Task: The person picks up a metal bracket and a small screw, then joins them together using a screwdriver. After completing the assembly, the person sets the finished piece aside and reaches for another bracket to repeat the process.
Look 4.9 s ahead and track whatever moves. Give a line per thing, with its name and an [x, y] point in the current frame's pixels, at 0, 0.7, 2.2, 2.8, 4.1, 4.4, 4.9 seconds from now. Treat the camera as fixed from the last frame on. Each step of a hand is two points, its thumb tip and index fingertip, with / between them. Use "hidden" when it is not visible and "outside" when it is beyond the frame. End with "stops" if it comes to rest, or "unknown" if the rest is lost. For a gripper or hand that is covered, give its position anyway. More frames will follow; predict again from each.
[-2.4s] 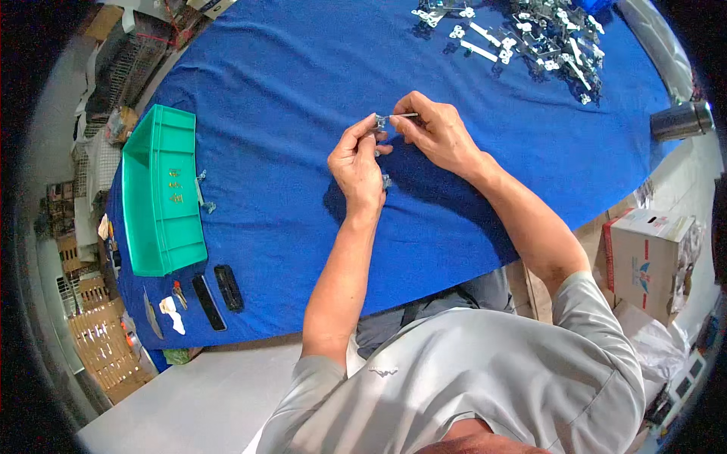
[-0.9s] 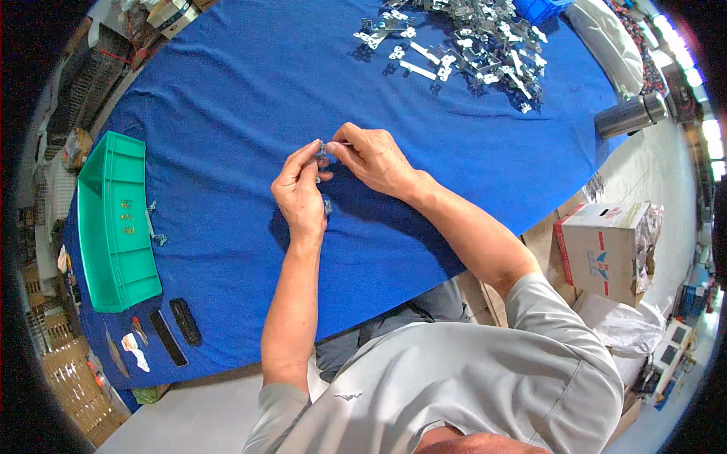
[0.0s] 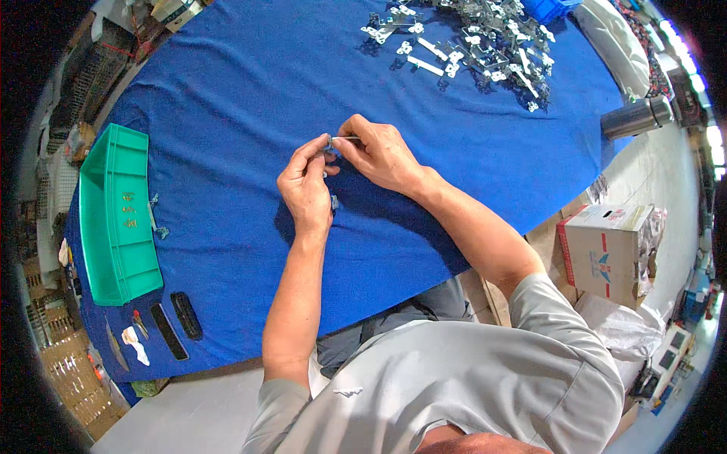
silver metal bracket: [328, 174] [329, 173] [328, 173] [329, 171] [328, 172] [327, 171] [324, 153]
thin metal screwdriver tool: [350, 138] [353, 137] [354, 136] [351, 137] [353, 134] [356, 133] [360, 121]
left hand: [321, 153]/[326, 136] [321, 153]/[325, 136] [321, 154]/[327, 137] [322, 153]/[327, 136] [321, 154]/[325, 137] [321, 153]/[323, 134] [278, 142]/[307, 122]
right hand: [336, 141]/[350, 143] [339, 141]/[348, 138] [340, 141]/[348, 133] [338, 141]/[350, 143] [341, 141]/[347, 136] [344, 139]/[349, 134] [347, 133]/[346, 126]

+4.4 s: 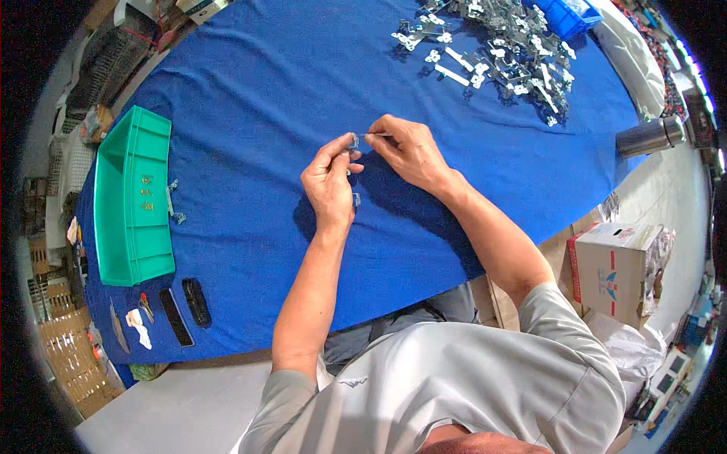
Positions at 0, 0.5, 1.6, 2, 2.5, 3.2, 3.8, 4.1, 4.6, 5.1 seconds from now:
silver metal bracket: [351, 170] [350, 152] [353, 170] stops
left hand: [346, 152]/[349, 134] [306, 137]/[334, 120] [354, 146]/[350, 131] [352, 145]/[350, 134] [354, 148]/[350, 135] [357, 147]/[353, 135] [356, 146]/[353, 136] [355, 146]/[352, 135] stops

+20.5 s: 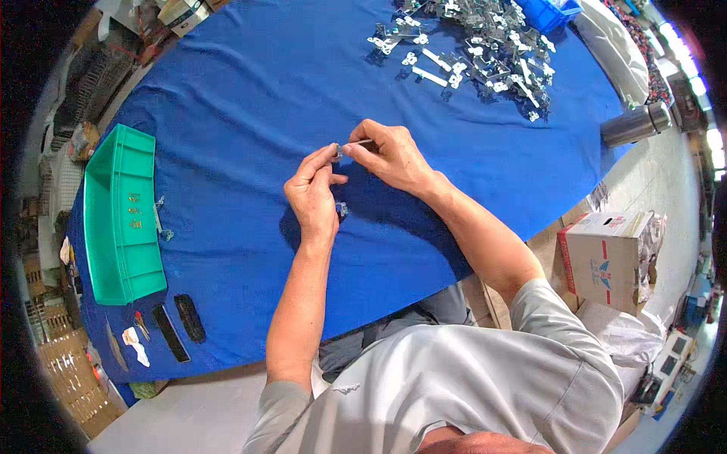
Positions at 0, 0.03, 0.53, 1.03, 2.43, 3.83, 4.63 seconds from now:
silver metal bracket: [431, 76] [431, 76] [431, 76] [431, 76] [431, 76] [421, 76] [376, 112]
left hand: [327, 162]/[335, 146] [327, 161]/[334, 146] [328, 160]/[334, 144] [329, 160]/[335, 144] [327, 161]/[330, 144] [325, 159]/[331, 144] [169, 198]/[169, 187]
right hand: [349, 144]/[358, 144] [348, 144]/[357, 144] [347, 149]/[354, 141] [347, 147]/[360, 147] [356, 146]/[360, 139] [430, 77]/[431, 71] [390, 103]/[388, 97]

